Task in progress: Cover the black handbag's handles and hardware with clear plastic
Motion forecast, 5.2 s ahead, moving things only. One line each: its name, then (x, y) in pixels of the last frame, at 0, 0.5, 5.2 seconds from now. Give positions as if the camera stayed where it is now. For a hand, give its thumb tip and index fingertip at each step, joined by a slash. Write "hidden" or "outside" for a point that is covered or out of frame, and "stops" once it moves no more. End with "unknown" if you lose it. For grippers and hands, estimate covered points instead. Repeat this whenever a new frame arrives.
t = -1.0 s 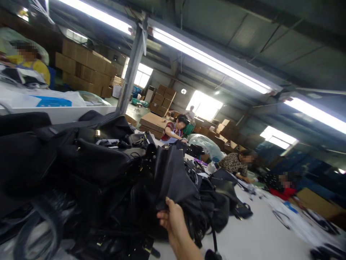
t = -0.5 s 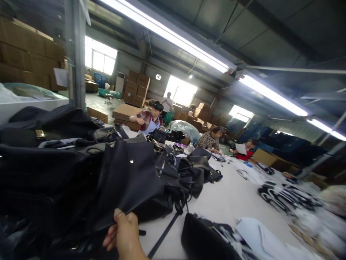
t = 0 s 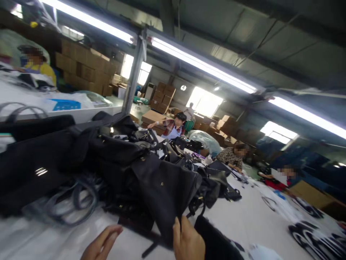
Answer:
black handbag with gold zipper: (165, 195) (127, 247) outside
left hand: (122, 230)/(125, 228) (70, 237)/(77, 236) outside
right hand: (178, 218)/(177, 221) outside (175, 224)/(175, 213)

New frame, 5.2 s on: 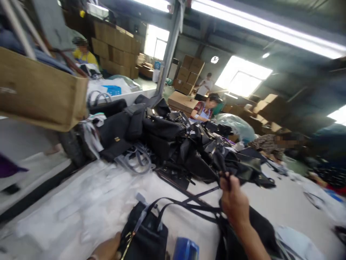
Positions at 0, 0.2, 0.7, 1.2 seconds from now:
black handbag with gold zipper: (145, 238) (141, 245) (134, 248) outside
left hand: (120, 255)/(122, 243) (117, 259)/(122, 243) (97, 231)/(99, 229) (101, 220)/(104, 222)
right hand: (222, 184)/(221, 178) (161, 225)/(154, 215) outside/(135, 256) (140, 233)/(139, 238)

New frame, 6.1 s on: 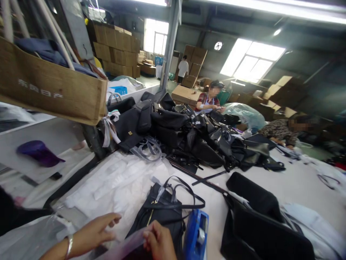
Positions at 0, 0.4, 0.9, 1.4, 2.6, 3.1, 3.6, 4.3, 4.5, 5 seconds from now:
clear plastic handle sleeve: (127, 244) (138, 214) (136, 202) (140, 200) (141, 201) (143, 206) (143, 204) (153, 206) (152, 206) (148, 196)
right hand: (145, 231)/(145, 238) (160, 209)/(159, 215) (164, 200)/(163, 202) (167, 201)/(166, 205) (167, 202)/(166, 205) (164, 205)/(162, 207) (166, 202)/(165, 201) (161, 202)/(160, 206) (158, 202)/(155, 202) (164, 192)/(161, 194)

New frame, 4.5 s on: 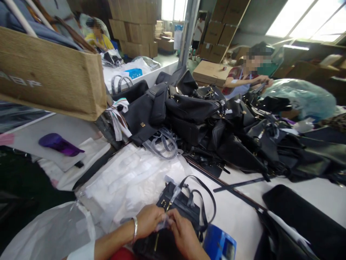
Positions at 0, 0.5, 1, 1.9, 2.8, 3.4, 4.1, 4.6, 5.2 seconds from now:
clear plastic handle sleeve: (163, 222) (158, 210) (165, 193) (171, 198) stops
clear plastic handle sleeve: hidden hidden hidden (138, 202) (143, 240) (147, 234) (150, 230) (149, 238) (162, 235)
left hand: (167, 217)/(162, 228) (152, 217)/(152, 212) unknown
right hand: (170, 221)/(166, 219) (178, 209)/(175, 210) (183, 207)/(181, 207) (167, 228)/(167, 234) (151, 239)/(151, 254) (180, 235)/(178, 239) (182, 241)/(181, 244) (174, 240)/(172, 241) (166, 239)/(164, 229)

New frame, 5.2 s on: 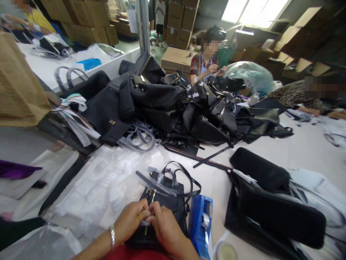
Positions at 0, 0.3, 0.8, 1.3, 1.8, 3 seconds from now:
clear plastic handle sleeve: (148, 217) (155, 211) (172, 198) (177, 194) (176, 194) (176, 207)
left hand: (149, 211)/(146, 217) (155, 206)/(153, 210) (173, 196)/(172, 200) (176, 193)/(176, 195) (174, 192)/(173, 195) (174, 201)/(175, 205)
right hand: (152, 220)/(149, 212) (168, 212)/(166, 210) (182, 204)/(180, 205) (181, 199)/(178, 195) (182, 201)/(180, 191) (182, 214)/(180, 209)

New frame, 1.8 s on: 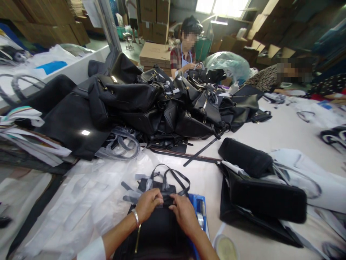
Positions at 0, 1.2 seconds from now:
clear plastic handle sleeve: (165, 201) (165, 218)
left hand: (162, 200)/(162, 203) (161, 211)/(163, 215)
right hand: (173, 207)/(169, 196) (171, 224)/(170, 217)

